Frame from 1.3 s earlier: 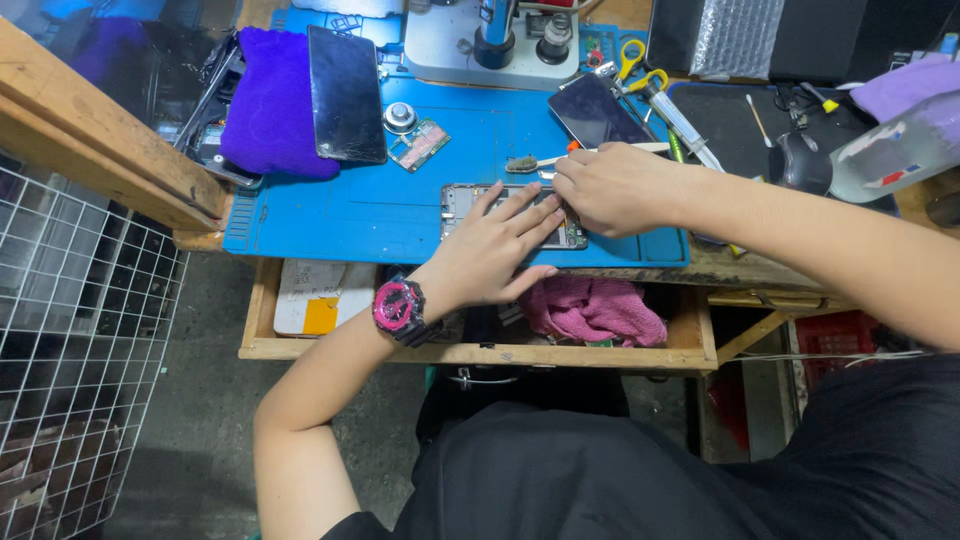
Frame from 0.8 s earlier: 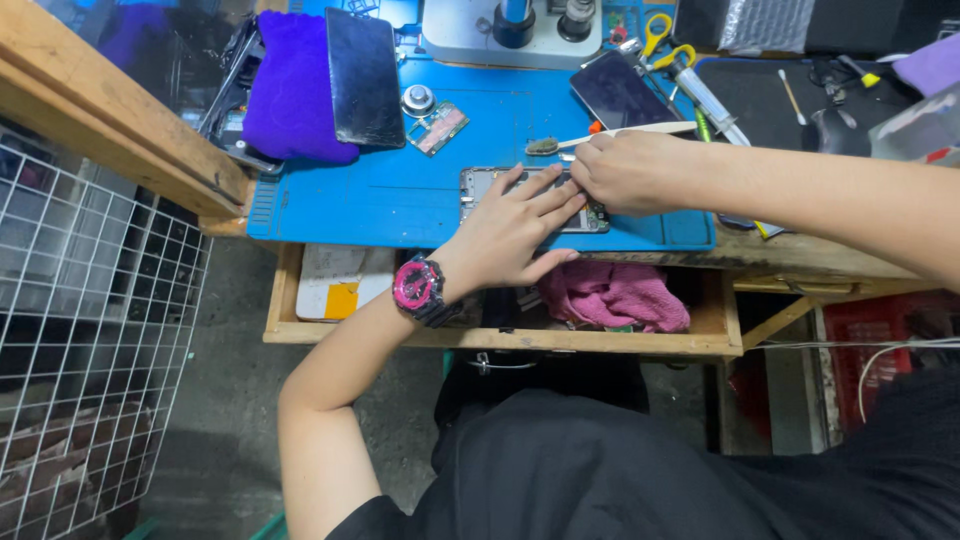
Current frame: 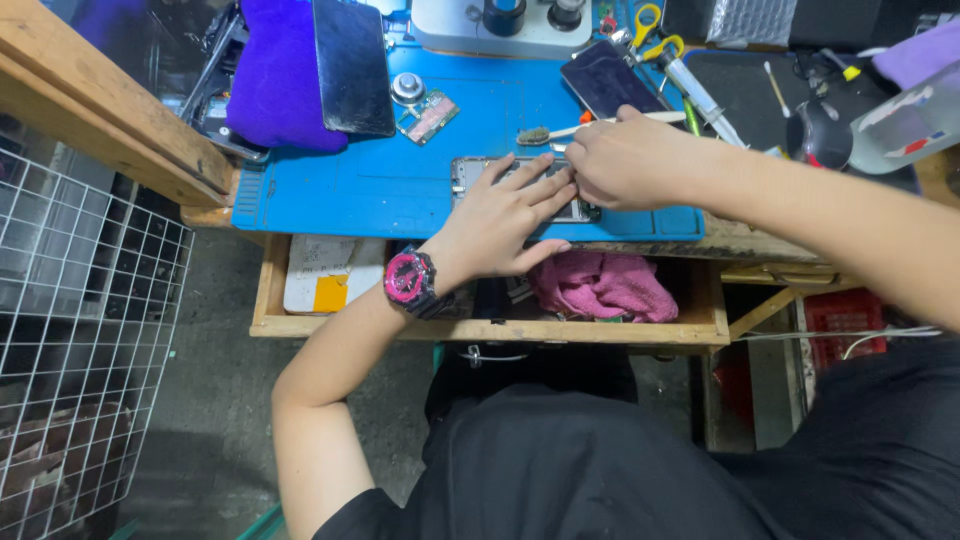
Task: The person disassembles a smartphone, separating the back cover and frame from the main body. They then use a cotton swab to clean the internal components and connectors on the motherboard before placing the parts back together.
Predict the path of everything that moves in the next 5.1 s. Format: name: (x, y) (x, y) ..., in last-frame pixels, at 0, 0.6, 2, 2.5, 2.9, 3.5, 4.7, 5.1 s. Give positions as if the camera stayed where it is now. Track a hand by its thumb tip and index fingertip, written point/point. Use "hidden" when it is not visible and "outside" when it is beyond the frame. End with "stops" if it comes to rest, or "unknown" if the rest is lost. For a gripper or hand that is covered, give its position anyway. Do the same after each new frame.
left hand: (565, 245)/(573, 182) (563, 226)/(557, 174) (560, 228)/(557, 143) (561, 232)/(565, 152) (561, 230)/(564, 153) (562, 230)/(564, 152) (562, 225)/(557, 147) (562, 227)/(554, 144)
right hand: (586, 181)/(595, 163) (582, 193)/(593, 179) (586, 197)/(608, 182) (586, 201)/(609, 191) (586, 201)/(608, 193) (583, 200)/(607, 193) (578, 235)/(588, 240) (752, 241)/(761, 256)

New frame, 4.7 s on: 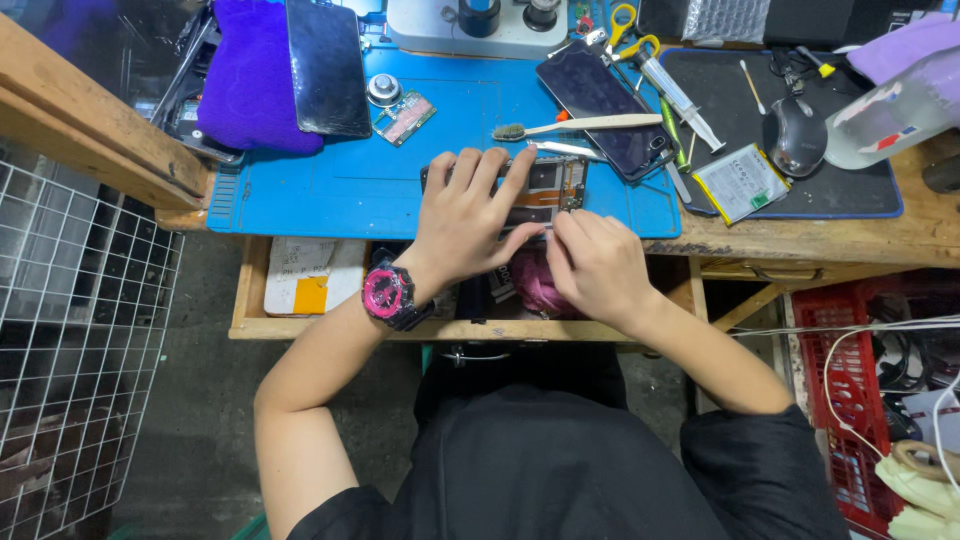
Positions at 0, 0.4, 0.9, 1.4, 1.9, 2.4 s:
right hand: (552, 234)/(562, 238) (725, 238)/(734, 253) (799, 271)/(810, 268) (574, 194)/(575, 179) (568, 188)/(572, 181) (575, 197)/(571, 181)

